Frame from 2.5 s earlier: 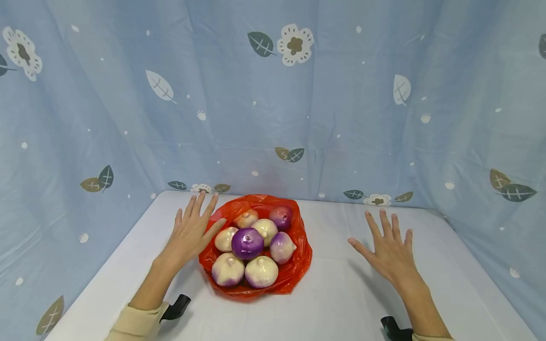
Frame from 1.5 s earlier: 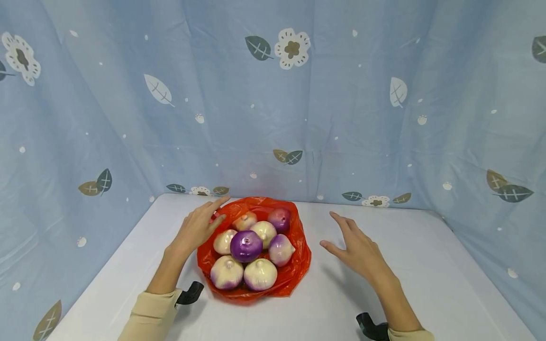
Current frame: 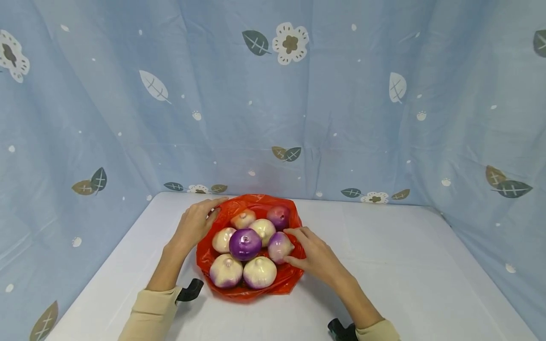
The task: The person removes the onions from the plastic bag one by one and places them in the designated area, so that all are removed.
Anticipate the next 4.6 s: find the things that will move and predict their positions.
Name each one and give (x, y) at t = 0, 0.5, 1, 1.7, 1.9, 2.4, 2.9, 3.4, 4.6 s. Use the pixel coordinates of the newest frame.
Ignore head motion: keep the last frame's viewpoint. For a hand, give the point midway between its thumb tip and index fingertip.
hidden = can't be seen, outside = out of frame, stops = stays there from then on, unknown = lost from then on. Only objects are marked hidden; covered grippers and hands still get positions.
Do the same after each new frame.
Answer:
pale pink-purple onion: (280, 247) (280, 247) (280, 246) (280, 246) (280, 247) (277, 246) (278, 243) (291, 230) (326, 227)
right hand: (282, 248) (279, 250) (278, 250) (277, 249) (278, 249) (275, 251) (277, 248) (291, 236) (326, 232)

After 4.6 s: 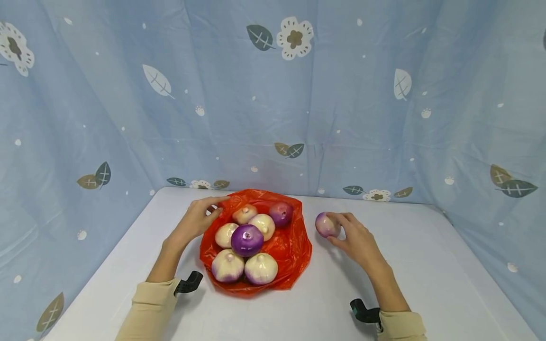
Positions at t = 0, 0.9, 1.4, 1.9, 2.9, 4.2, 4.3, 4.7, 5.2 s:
right hand: (328, 229) (331, 232) (328, 232) (327, 232) (315, 233) (275, 256) (274, 257) (268, 268) (261, 275)

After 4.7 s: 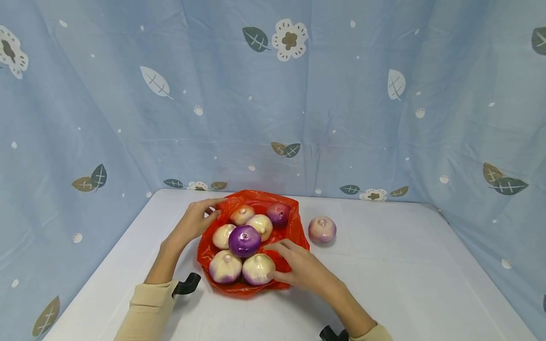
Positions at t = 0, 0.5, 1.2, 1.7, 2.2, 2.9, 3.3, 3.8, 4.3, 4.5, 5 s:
cream onion with purple base: (258, 269) (258, 269) (259, 269) (261, 269) (265, 270) (268, 272) (269, 271) (271, 270) (275, 264) (276, 264) (278, 261)
right hand: (264, 265) (258, 273) (259, 274) (260, 273) (265, 274) (269, 274) (270, 273) (272, 272) (277, 266) stops

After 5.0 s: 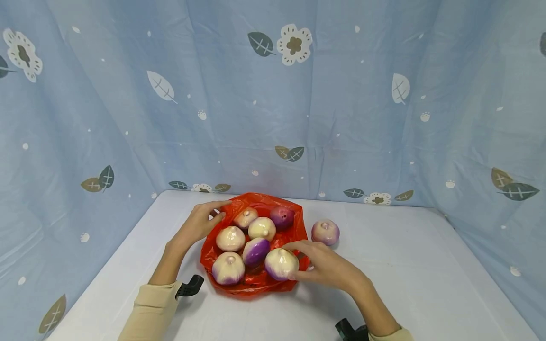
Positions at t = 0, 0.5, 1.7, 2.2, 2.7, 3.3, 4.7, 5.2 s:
cream onion with purple base: (282, 264) (287, 260) (330, 231) (345, 228) (353, 227) (357, 231) stops
right hand: (283, 266) (291, 262) (337, 236) (350, 232) (359, 232) stops

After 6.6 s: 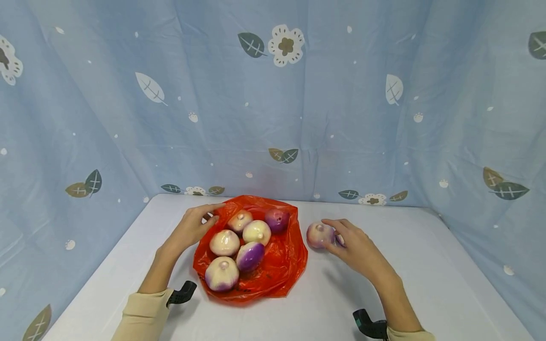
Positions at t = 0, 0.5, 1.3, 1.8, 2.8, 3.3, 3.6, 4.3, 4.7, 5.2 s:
deep purple and cream onion: (250, 256) (250, 256) (250, 256) (250, 256) (250, 256) (249, 258) (250, 259) (256, 262) (260, 261) (268, 258)
right hand: (322, 236) (303, 244) (289, 250) (277, 249) (248, 257) (243, 261) (243, 262) (249, 266) (253, 266) (261, 264)

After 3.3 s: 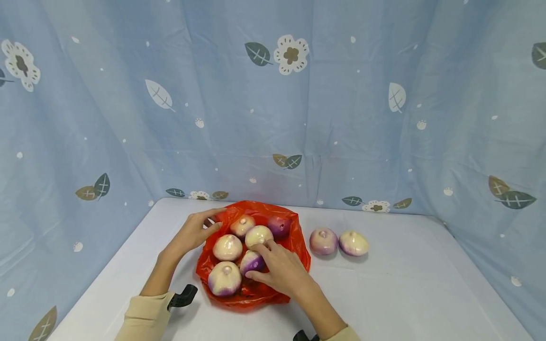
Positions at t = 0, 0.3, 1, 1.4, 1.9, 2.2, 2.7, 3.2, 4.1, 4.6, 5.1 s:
deep purple and cream onion: (253, 262) (253, 263) (258, 266) (263, 266) (271, 263) (276, 261) (283, 259) (294, 257) (322, 248) (341, 242) (358, 238)
right hand: (246, 265) (246, 266) (253, 270) (256, 270) (265, 268) (271, 266) (279, 264) (291, 262) (322, 253) (342, 246) (360, 243)

